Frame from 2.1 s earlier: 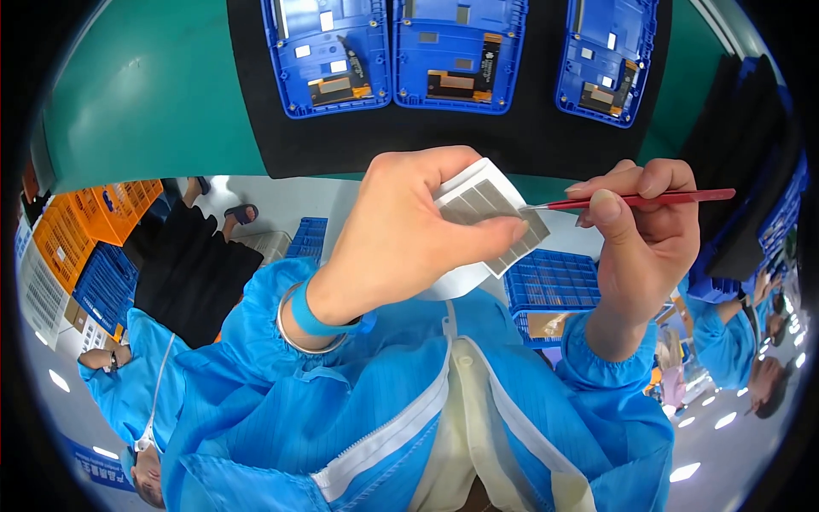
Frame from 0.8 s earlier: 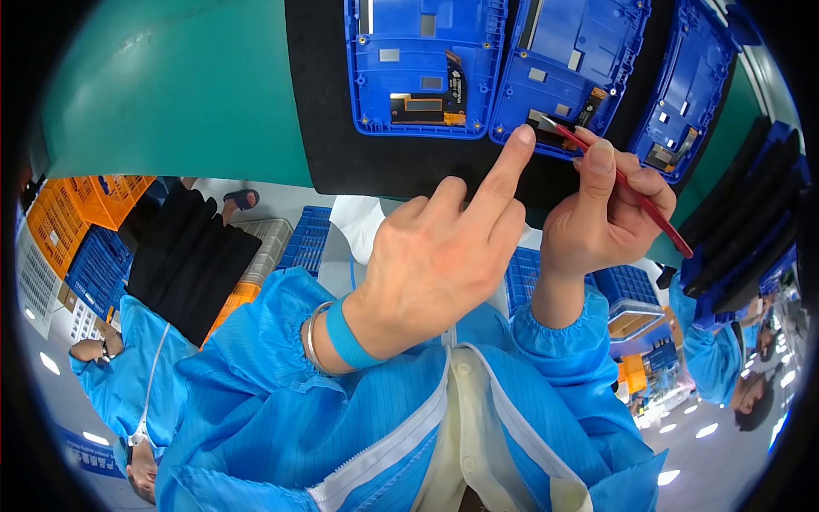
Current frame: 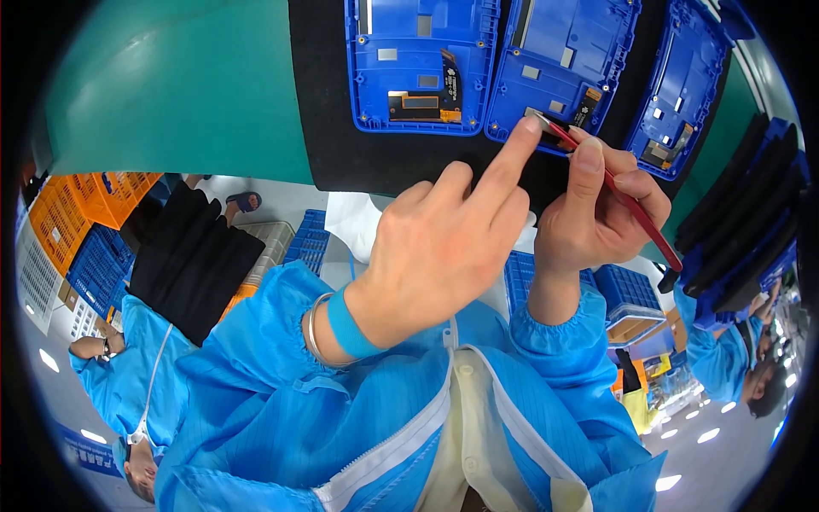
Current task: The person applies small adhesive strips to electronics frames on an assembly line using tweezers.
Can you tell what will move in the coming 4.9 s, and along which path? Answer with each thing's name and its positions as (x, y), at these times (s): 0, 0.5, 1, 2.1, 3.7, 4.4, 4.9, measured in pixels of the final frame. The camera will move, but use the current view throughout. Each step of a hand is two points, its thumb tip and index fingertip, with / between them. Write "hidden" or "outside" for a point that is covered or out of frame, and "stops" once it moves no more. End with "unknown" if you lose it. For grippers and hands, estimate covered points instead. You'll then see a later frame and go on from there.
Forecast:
red tweezers: (614, 186) (635, 278) (534, 289) (521, 136) (750, 346) hidden hidden
white sheet of gray adhesive strips: (354, 221) (441, 258) (378, 254) (259, 204) hidden (768, 267) hidden
black foam mat with three blue frames: (558, 74) (558, 74) (558, 74) (558, 74) (735, 174) (703, 68) (800, 197)
small gray adhesive strip: hidden (489, 272) (411, 272) (417, 100) hidden hidden hidden
left hand: (481, 221)/(487, 216) (472, 291)/(454, 246) (405, 284)/(397, 251) (367, 221)/(358, 216) unknown
right hand: (589, 148)/(622, 169) (618, 275)/(668, 253) (479, 269)/(544, 265) (496, 110)/(531, 117) (749, 351)/(741, 338) (782, 267)/(783, 259) unknown

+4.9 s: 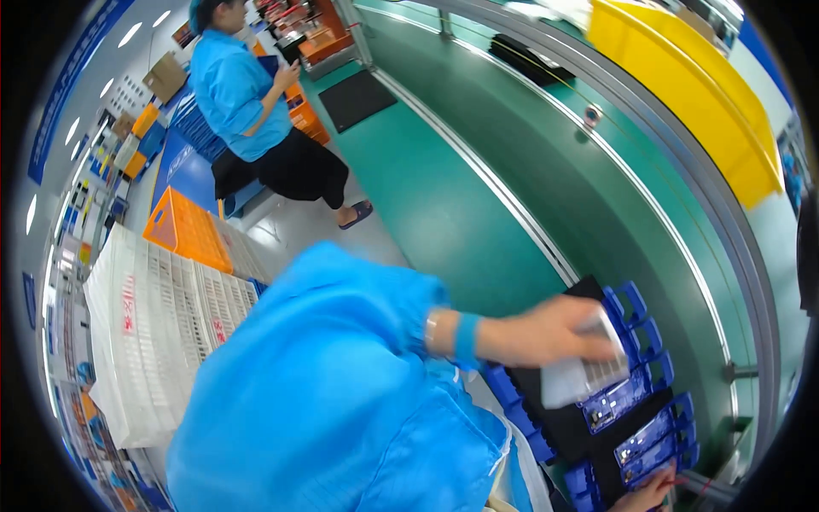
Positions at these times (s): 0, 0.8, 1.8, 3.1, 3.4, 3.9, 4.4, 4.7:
red tweezers: hidden (425, 245) (391, 117) (315, 73) (313, 56) (312, 55) (311, 57) (316, 69)
white sheet of gray adhesive strips: (591, 358) (342, 190) (343, 126) (302, 64) (299, 64) (297, 67) (297, 71) (286, 83)
black foam mat with three blue frames: hidden (318, 78) (360, 87) (332, 63) stops
left hand: (609, 354)/(604, 346) (348, 181)/(352, 184) (335, 114)/(339, 116) (302, 62)/(307, 65) (296, 64)/(303, 65) (296, 65)/(301, 69) (296, 69)/(299, 73) (286, 85)/(288, 79)
right hand: (663, 469)/(670, 465) (416, 233)/(418, 236) (374, 119)/(373, 124) (317, 76)/(321, 74) (313, 58)/(317, 58) (311, 54)/(319, 57) (312, 56)/(316, 57) (317, 68)/(320, 70)

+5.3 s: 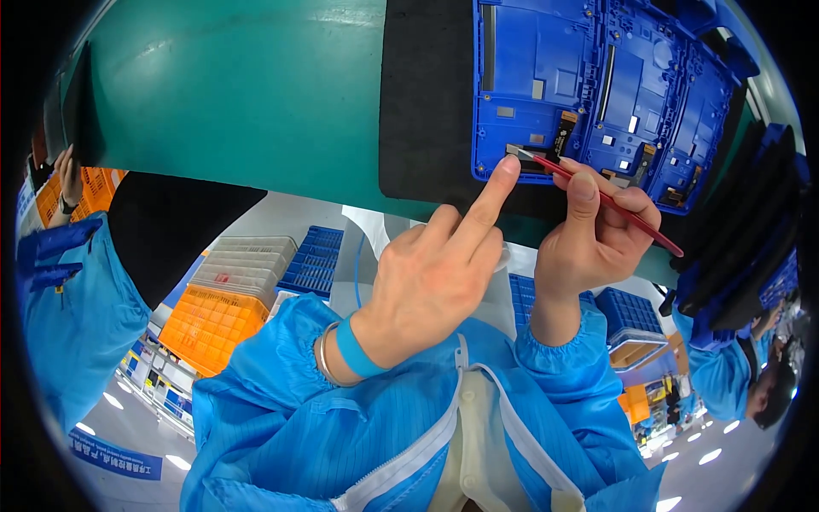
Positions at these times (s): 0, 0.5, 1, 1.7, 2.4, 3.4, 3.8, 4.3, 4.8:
red tweezers: (607, 200) (609, 218) (660, 267) (655, 270) (661, 266) (661, 228) stops
white sheet of gray adhesive strips: (367, 228) (506, 260) (516, 270) (536, 267) (541, 263) (465, 257) stops
small gray adhesive strip: (513, 150) (524, 167) (523, 158) stops
small gray adhesive strip: hidden hidden (557, 281) (566, 273) (581, 267) (599, 174) stops
left hand: (473, 255)/(471, 255) (481, 262)/(482, 259) (549, 296)/(530, 261) (572, 289)/(550, 258) (578, 281)/(555, 252) (552, 265)/(554, 264) stops
right hand: (584, 179)/(617, 188) (584, 195)/(620, 205) (657, 259)/(680, 247) (643, 259)/(667, 250) (643, 257)/(667, 250) (656, 208)/(670, 219) stops

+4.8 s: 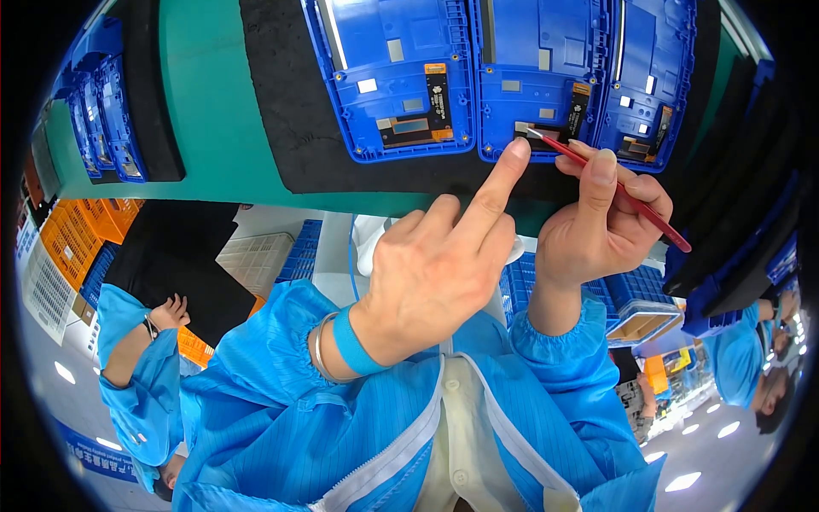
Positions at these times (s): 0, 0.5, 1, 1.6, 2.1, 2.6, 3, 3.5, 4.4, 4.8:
red tweezers: (613, 184) (615, 188) (662, 277) (662, 277) (683, 199) (686, 197) (683, 192) (684, 238) (655, 99) (723, 391)
white sheet of gray adhesive strips: (367, 242) (364, 241) (496, 259) (499, 250) (431, 250) (434, 251) (437, 252) (440, 252) (270, 122) hidden
black foam mat with three blue frames: (537, 72) (537, 72) (537, 72) (537, 72) (537, 72) (537, 72) (537, 72) (537, 72) (486, 62) hidden
small gray adhesive strip: (523, 127) (524, 125) (498, 126) (498, 126) (498, 126) (498, 126) (498, 126) (498, 126) hidden hidden
small gray adhesive strip: hidden hidden (548, 277) (580, 250) (624, 141) (620, 139) (616, 135) (610, 134) hidden hidden
left hand: (477, 242)/(478, 240) (475, 230)/(476, 229) (530, 280)/(515, 256) (537, 264)/(512, 249) (551, 242)/(558, 236) unknown
right hand: (605, 160)/(630, 174) (602, 158)/(631, 170) (639, 272)/(683, 255) (661, 272)/(684, 272) (692, 191)/(699, 191) (686, 179)/(694, 183) (679, 173)/(692, 181) (690, 212)/(701, 237) (646, 107)/(638, 108) (715, 394)/(694, 394)

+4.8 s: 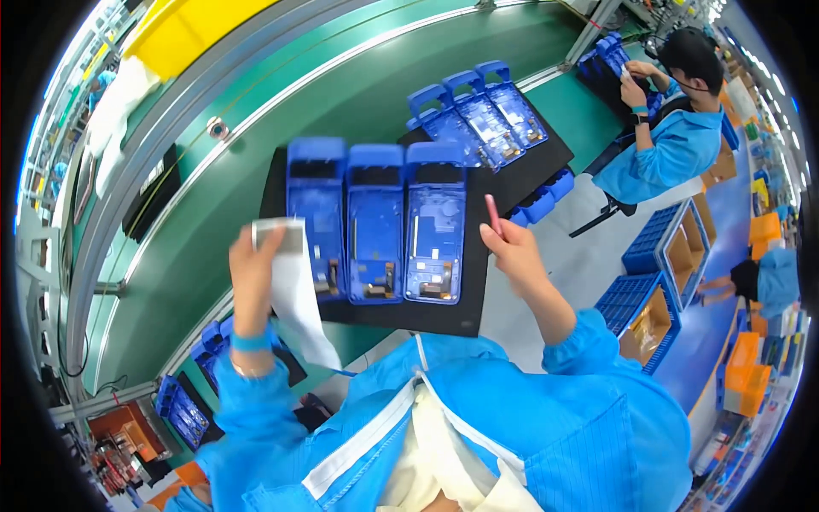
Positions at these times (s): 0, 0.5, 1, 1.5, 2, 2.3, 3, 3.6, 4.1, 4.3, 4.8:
red tweezers: (494, 218) (472, 226) (453, 233) (451, 246) (548, 238) (556, 225) hidden hidden (243, 442) (246, 445) (225, 468)
white sheet of gray adhesive strips: (288, 256) (549, 112) (487, 83) (351, 241) (433, 264) (442, 245) (227, 465) (215, 464) (218, 480) (219, 486) (232, 479)
black foam mat with three blue frames: (376, 241) (536, 162) (509, 156) (490, 150) (486, 157) (495, 156) (288, 394) stops
black foam mat with three blue frames: (224, 352) (224, 352) (224, 352) (224, 352) (224, 352) (224, 352) (224, 352) (218, 450) (220, 456) stops
stack of black mats with blue frames: (512, 173) (512, 173) (512, 173) (512, 173) (482, 175) (501, 171) (295, 397) stops
left hand: (278, 231)/(280, 231) (572, 115)/(567, 102) (501, 67)/(498, 64) (340, 220)/(355, 214) (400, 198)/(414, 192) (412, 190)/(424, 186) (218, 464)/(221, 462) (202, 460)/(201, 455) (210, 476)/(209, 468) (216, 484)/(215, 479) (229, 478)/(231, 474)
right hand: (485, 227)/(489, 240) (485, 222)/(465, 241) (444, 215)/(430, 237) (432, 240)/(423, 246) (552, 218)/(540, 217) (559, 208)/(545, 205) (325, 383)/(329, 380) (232, 438)/(236, 430) (230, 434)/(236, 427) (237, 438)/(246, 438) (227, 473)/(224, 464)

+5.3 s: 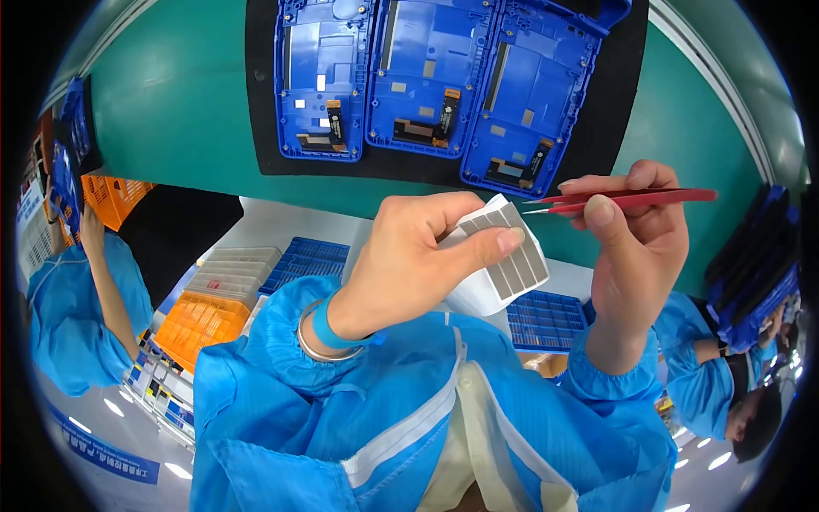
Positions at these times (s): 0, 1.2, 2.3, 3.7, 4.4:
red tweezers: (623, 200) (573, 215) (567, 214) (488, 236) (472, 224)
white sheet of gray adhesive strips: (503, 253) (493, 235) (493, 237) (396, 250) (388, 242)
small gray adhesive strip: (511, 212) (506, 168) (507, 166) (498, 160) (498, 160)
left hand: (513, 242)/(503, 239) (478, 242)/(469, 233) (482, 246)/(474, 232) (408, 244)/(400, 231) (396, 231)/(396, 223)
right hand: (592, 200)/(627, 173) (554, 200)/(582, 210) (543, 194)/(577, 212) (467, 229)/(512, 225) (466, 216)/(492, 208)

